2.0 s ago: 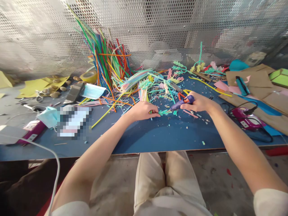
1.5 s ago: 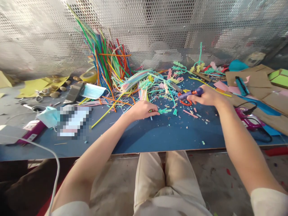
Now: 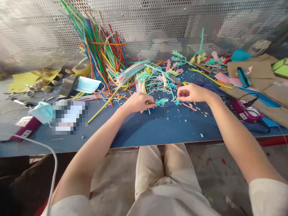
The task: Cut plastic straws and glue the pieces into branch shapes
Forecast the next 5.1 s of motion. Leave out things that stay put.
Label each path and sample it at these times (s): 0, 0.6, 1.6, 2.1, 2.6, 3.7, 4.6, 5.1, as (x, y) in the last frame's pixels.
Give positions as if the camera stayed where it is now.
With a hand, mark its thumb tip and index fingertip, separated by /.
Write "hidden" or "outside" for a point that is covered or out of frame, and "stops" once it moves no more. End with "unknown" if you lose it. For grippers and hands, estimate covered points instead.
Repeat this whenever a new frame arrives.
mint green straw branch: (161, 101) (161, 100) (161, 101) (161, 101) (161, 102) (160, 101) (163, 100) (155, 84)
small mint green straw piece: (177, 101) (173, 101) (171, 94) (166, 99) (165, 101) hidden hidden hidden
left hand: (156, 106)/(152, 106) (156, 103)/(151, 104) (156, 105)/(152, 105) (156, 105)/(152, 106) (157, 106)/(154, 106) (156, 104)/(154, 105) (156, 104)/(153, 105) (151, 90)/(148, 94)
right hand: (178, 101)/(181, 100) (178, 101)/(177, 101) (173, 95)/(171, 97) (168, 100)/(170, 100) (167, 100)/(169, 101) (166, 100)/(161, 100) (172, 92)/(171, 93) (169, 96)/(171, 97)

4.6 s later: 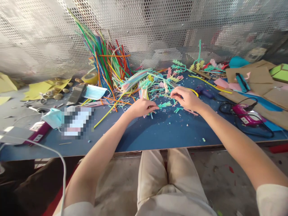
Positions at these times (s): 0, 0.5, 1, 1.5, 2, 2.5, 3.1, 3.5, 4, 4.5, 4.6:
dark blue hot glue gun: (205, 91) (205, 91) (205, 91) (203, 91) (203, 90) (202, 90) (190, 85) (183, 92) (183, 92) (191, 82) (201, 75)
mint green straw branch: (165, 105) (157, 90) (141, 73) (146, 72) (163, 97) (161, 95) (161, 97) stops
left hand: (158, 109)/(156, 110) (154, 96)/(151, 99) (137, 80)/(140, 87) (140, 82)/(141, 86) (154, 100)/(155, 98) stops
right hand: (173, 97)/(172, 99) (171, 101)/(173, 102) (172, 101)/(174, 106) (181, 89)/(178, 90) (193, 90)/(198, 82) (200, 93)/(203, 91) (186, 90)/(186, 97) (179, 96)/(187, 101) (179, 97)/(188, 102) (187, 86)/(190, 89) (196, 82)/(201, 81)

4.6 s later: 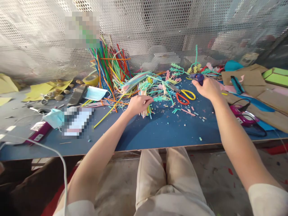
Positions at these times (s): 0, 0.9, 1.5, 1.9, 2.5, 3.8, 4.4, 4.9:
dark blue hot glue gun: (198, 77) (199, 85) (200, 94) stops
right hand: (192, 84)/(197, 83) (178, 100)/(180, 101) (169, 99)/(170, 98) (168, 100)/(171, 100) (168, 100)/(172, 99) (169, 102)/(167, 103) (171, 99)/(170, 97) (171, 100)/(169, 99)

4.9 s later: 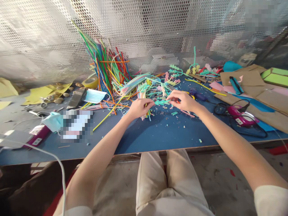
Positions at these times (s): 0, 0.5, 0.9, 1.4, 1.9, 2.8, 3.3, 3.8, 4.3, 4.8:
mint green straw branch: (161, 103) (160, 100) (153, 91) stops
red and yellow handled scissors: (177, 94) (177, 94) (177, 94) (177, 94) (177, 94) (186, 85) (173, 93) stops
left hand: (153, 104)/(153, 105) (152, 102)/(152, 104) (146, 96)/(146, 97) stops
right hand: (170, 102)/(168, 101) (175, 94)/(175, 96) (192, 86)/(193, 90) (188, 92)/(191, 93) (197, 97)/(195, 98) (184, 91)/(191, 93) (170, 99)/(179, 96) (169, 102)/(178, 98) (169, 102)/(180, 99) (170, 100)/(180, 99)

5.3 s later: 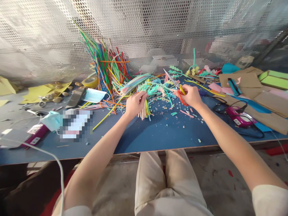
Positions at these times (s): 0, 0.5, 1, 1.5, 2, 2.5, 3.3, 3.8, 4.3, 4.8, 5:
red and yellow handled scissors: (177, 87) (175, 91) (173, 92) (174, 92) (177, 90) (177, 87) (174, 94) stops
right hand: (173, 94)/(180, 94) (171, 99)/(181, 94) (170, 100)/(179, 95) (172, 98)/(180, 97) (173, 95)/(184, 95) (173, 95)/(182, 92) (170, 103)/(180, 98) stops

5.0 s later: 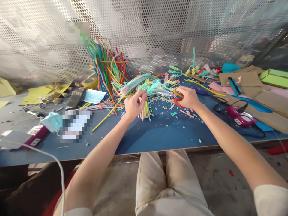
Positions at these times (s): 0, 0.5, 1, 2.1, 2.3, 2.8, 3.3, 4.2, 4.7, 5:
dark blue hot glue gun: (201, 92) (201, 92) (201, 92) (201, 92) (201, 92) (201, 92) (201, 92) (191, 81) (185, 88) (181, 94)
mint green straw branch: (153, 87) (152, 85) (152, 85) (151, 85) (151, 84) (163, 102) (159, 98) (159, 99) (159, 104) (159, 102)
red and yellow handled scissors: (172, 94) (174, 93) (171, 92) (171, 92) (172, 92) (185, 88) (179, 97) stops
left hand: (145, 95)/(146, 95) (145, 94)/(145, 94) (144, 94)/(145, 94) (144, 94)/(144, 93) (144, 93)/(145, 92) (152, 103)/(154, 102) (150, 101)/(151, 100) (150, 102)/(151, 103) (150, 102)/(150, 104) (151, 103)/(152, 102)
right hand: (169, 102)/(177, 96) (171, 100)/(179, 96) (170, 99)/(179, 95) (171, 97)/(177, 96) (171, 98)/(179, 96) (181, 93)/(189, 93) (199, 89)/(202, 85) (188, 85)/(189, 89) unknown

